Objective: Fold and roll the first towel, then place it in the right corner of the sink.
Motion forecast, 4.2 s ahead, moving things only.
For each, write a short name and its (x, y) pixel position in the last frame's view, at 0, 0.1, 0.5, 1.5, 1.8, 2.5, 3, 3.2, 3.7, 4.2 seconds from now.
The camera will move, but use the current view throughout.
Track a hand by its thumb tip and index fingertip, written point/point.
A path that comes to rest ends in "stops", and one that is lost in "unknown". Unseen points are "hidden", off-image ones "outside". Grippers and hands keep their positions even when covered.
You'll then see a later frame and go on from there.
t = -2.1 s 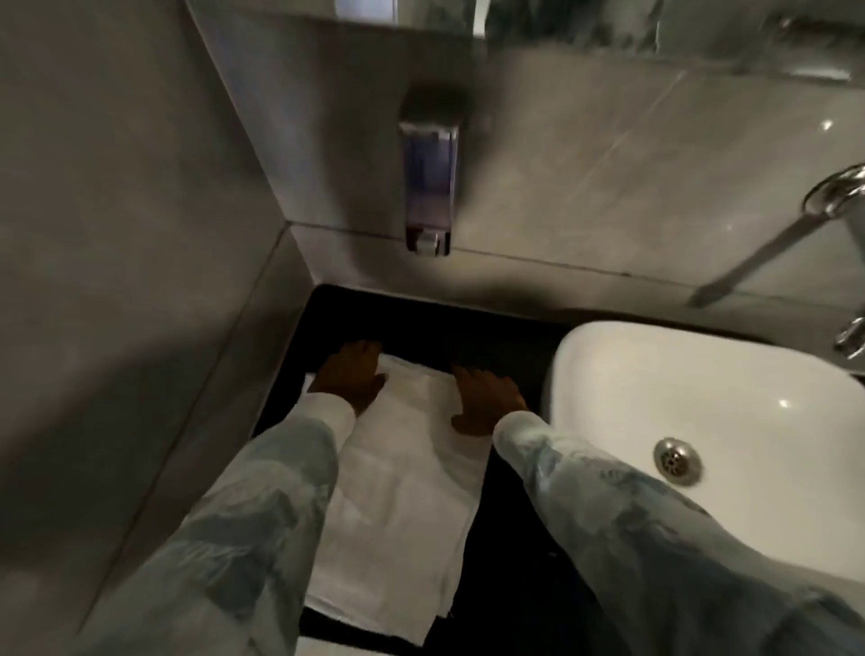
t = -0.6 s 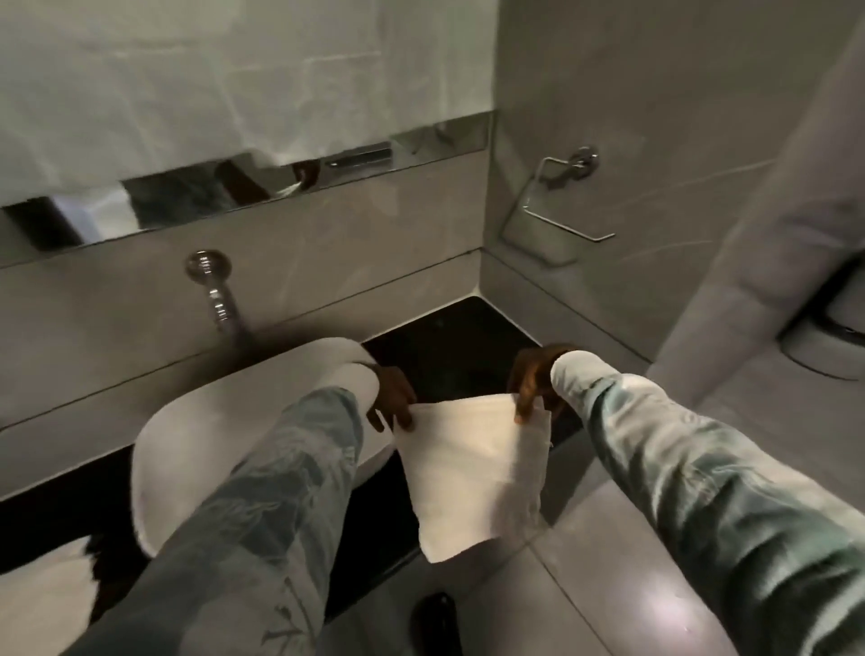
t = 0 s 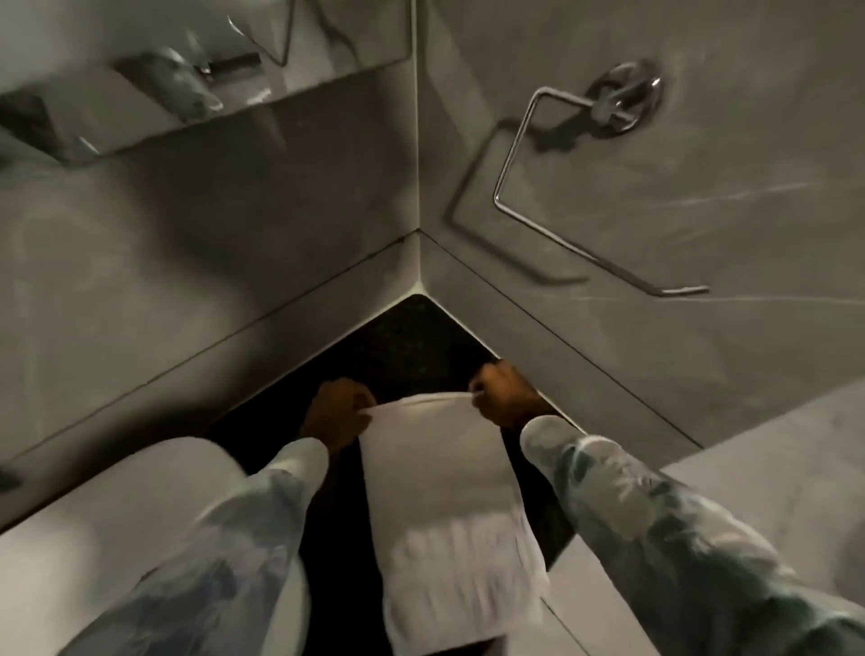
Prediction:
white hand towel: (449, 517) (444, 502) (437, 498) (438, 500) (439, 502) (440, 513) (441, 520) (439, 529) (439, 543) (442, 562)
left hand: (363, 424)/(370, 417) (366, 406)/(371, 406) (369, 416)/(369, 413) (381, 418)/(385, 414) (378, 423)/(383, 408) (378, 445)/(380, 443) (378, 474)/(382, 439) (377, 518)/(388, 480) (393, 513)/(400, 483) (405, 552)/(394, 498)
right hand: (481, 400)/(477, 394) (480, 394)/(473, 389) (474, 403)/(473, 400) (477, 431)/(470, 416) (467, 426)/(467, 401) (469, 446)/(469, 443) (467, 452)/(459, 437) (488, 498)/(471, 477) (473, 519)/(468, 503) (484, 553)/(472, 537)

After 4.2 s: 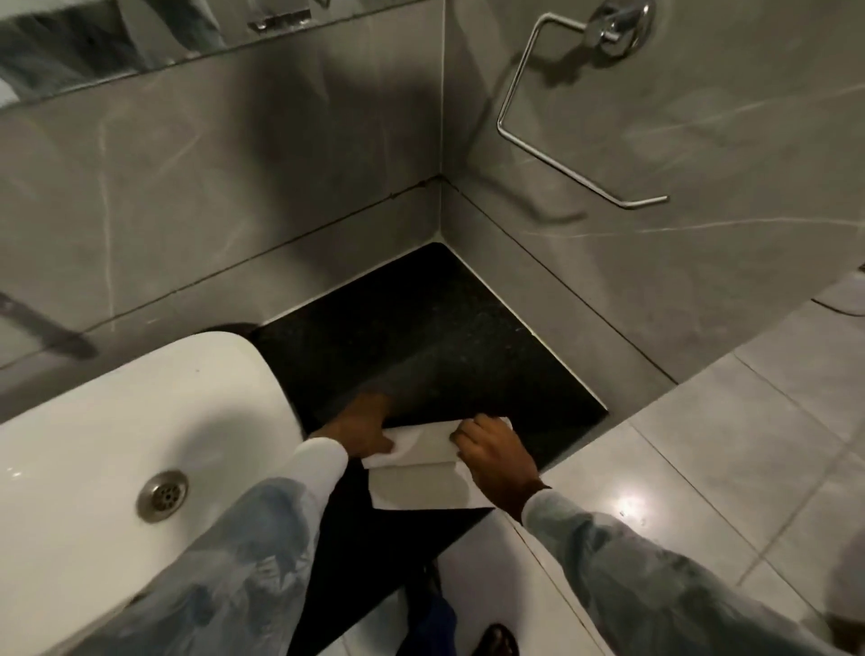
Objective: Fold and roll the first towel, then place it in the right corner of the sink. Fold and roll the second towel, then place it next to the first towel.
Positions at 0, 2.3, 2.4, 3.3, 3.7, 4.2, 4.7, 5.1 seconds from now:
white hand towel: (427, 463) (441, 272) stops
right hand: (466, 461)/(457, 446) (433, 286)/(450, 278) (432, 291)/(451, 280) (385, 397)/(413, 322) outside outside outside outside

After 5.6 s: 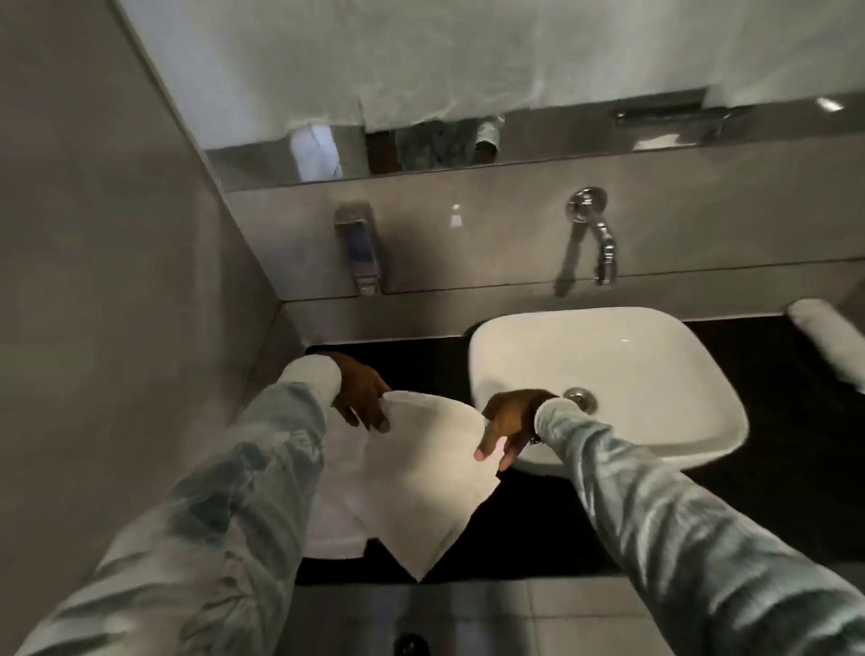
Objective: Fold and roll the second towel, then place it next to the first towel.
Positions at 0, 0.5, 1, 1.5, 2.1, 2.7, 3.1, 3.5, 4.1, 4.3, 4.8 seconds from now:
white hand towel: (422, 473) (804, 552) outside (806, 487) (812, 483) (804, 488) (804, 491) (813, 480) stops
left hand: (380, 431)/(397, 419) (761, 487)/(754, 460) (843, 421)/(839, 410) (796, 389)/(800, 383) (790, 386)/(788, 388) (783, 406)/(800, 404) (796, 402)/(808, 396) (783, 401)/(800, 397) (802, 402)/(815, 392) (797, 411)/(810, 400) (805, 407)/(802, 406)
right hand: (483, 465)/(483, 456) outside outside outside outside outside outside outside outside outside outside

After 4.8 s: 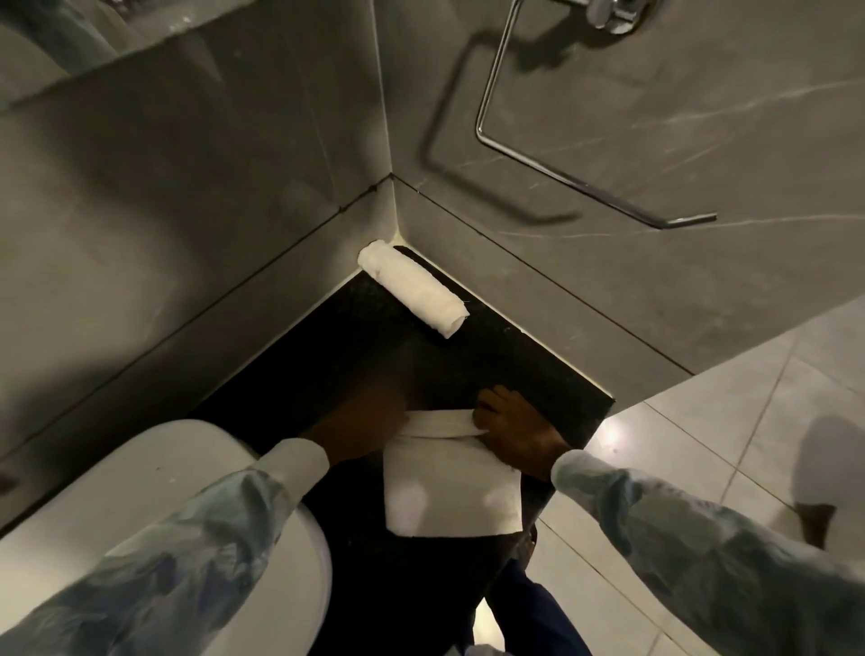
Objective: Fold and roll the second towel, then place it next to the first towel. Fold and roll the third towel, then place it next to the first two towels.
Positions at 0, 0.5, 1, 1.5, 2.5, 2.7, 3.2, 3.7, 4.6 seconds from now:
white hand towel: (450, 472) (452, 480) (452, 489) (439, 507) (439, 493) (406, 406) (378, 316) (379, 314) (376, 303)
left hand: (398, 420)/(399, 412) (398, 441)/(400, 430) (406, 488)/(410, 468) (413, 537)/(411, 500) (400, 521)/(413, 475) (358, 418)/(375, 387) (365, 276)/(365, 270) (333, 316)/(344, 278) outside
right hand: (478, 436)/(476, 421) (478, 447)/(475, 425) (484, 478)/(485, 456) (493, 542)/(487, 522) (479, 545)/(475, 490) (431, 435)/(436, 402) (380, 316)/(389, 279) (380, 325)/(396, 292) outside

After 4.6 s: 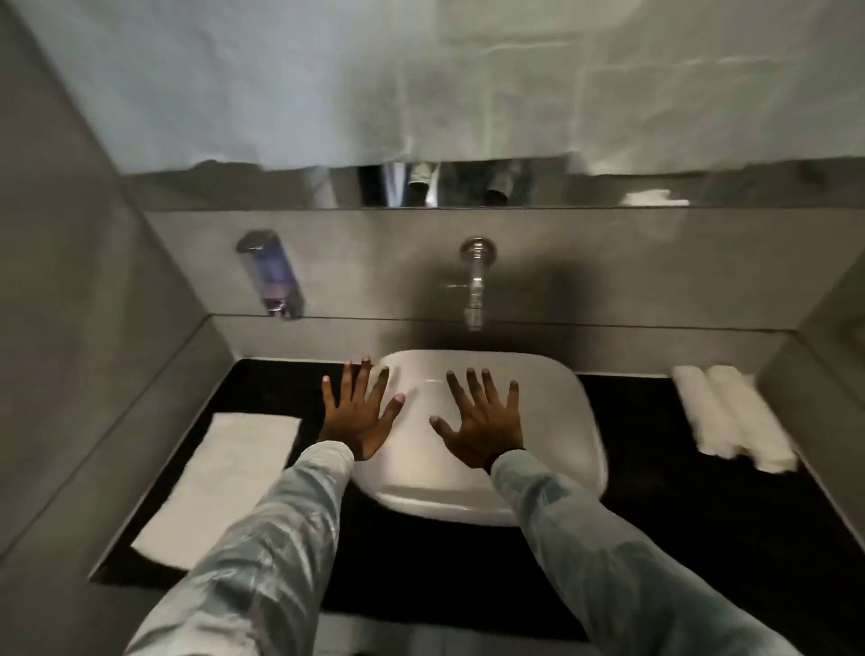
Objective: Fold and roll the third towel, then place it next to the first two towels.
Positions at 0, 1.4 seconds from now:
white hand towel: (219, 487) (181, 502)
left hand: (398, 397)/(384, 366) (181, 468)/(196, 464)
right hand: (433, 415)/(453, 371) (286, 487)/(294, 479)

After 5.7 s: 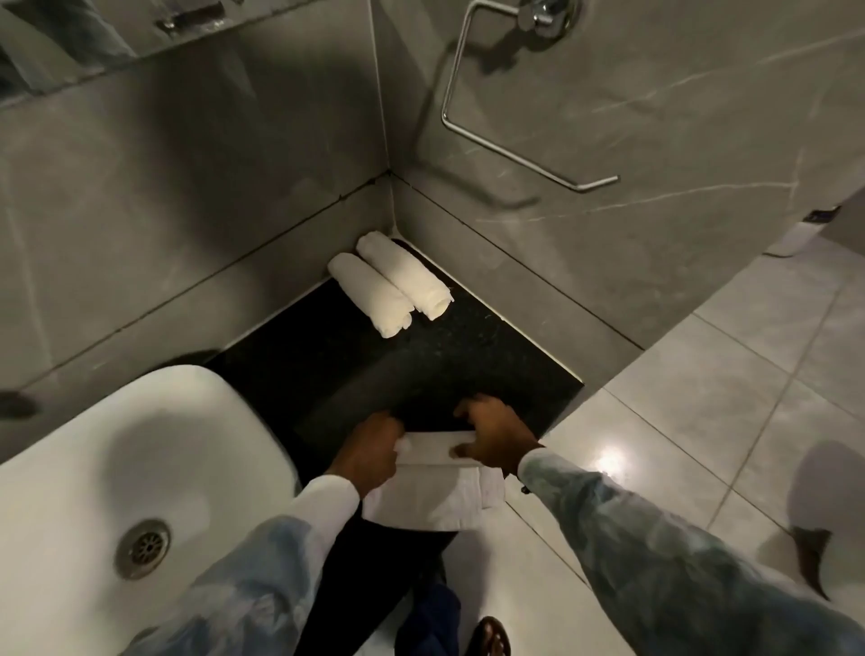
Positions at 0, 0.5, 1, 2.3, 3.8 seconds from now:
white hand towel: (432, 480) (425, 511) (427, 481) (336, 328) (346, 301)
left hand: (394, 449)/(399, 434) (397, 514)/(399, 490) (390, 501)/(399, 467) (312, 329)/(325, 311) (378, 341)/(348, 296)
right hand: (449, 453)/(458, 422) (453, 517)/(457, 496) (448, 489)/(443, 452) (339, 342)/(346, 297) (397, 313)/(380, 282)

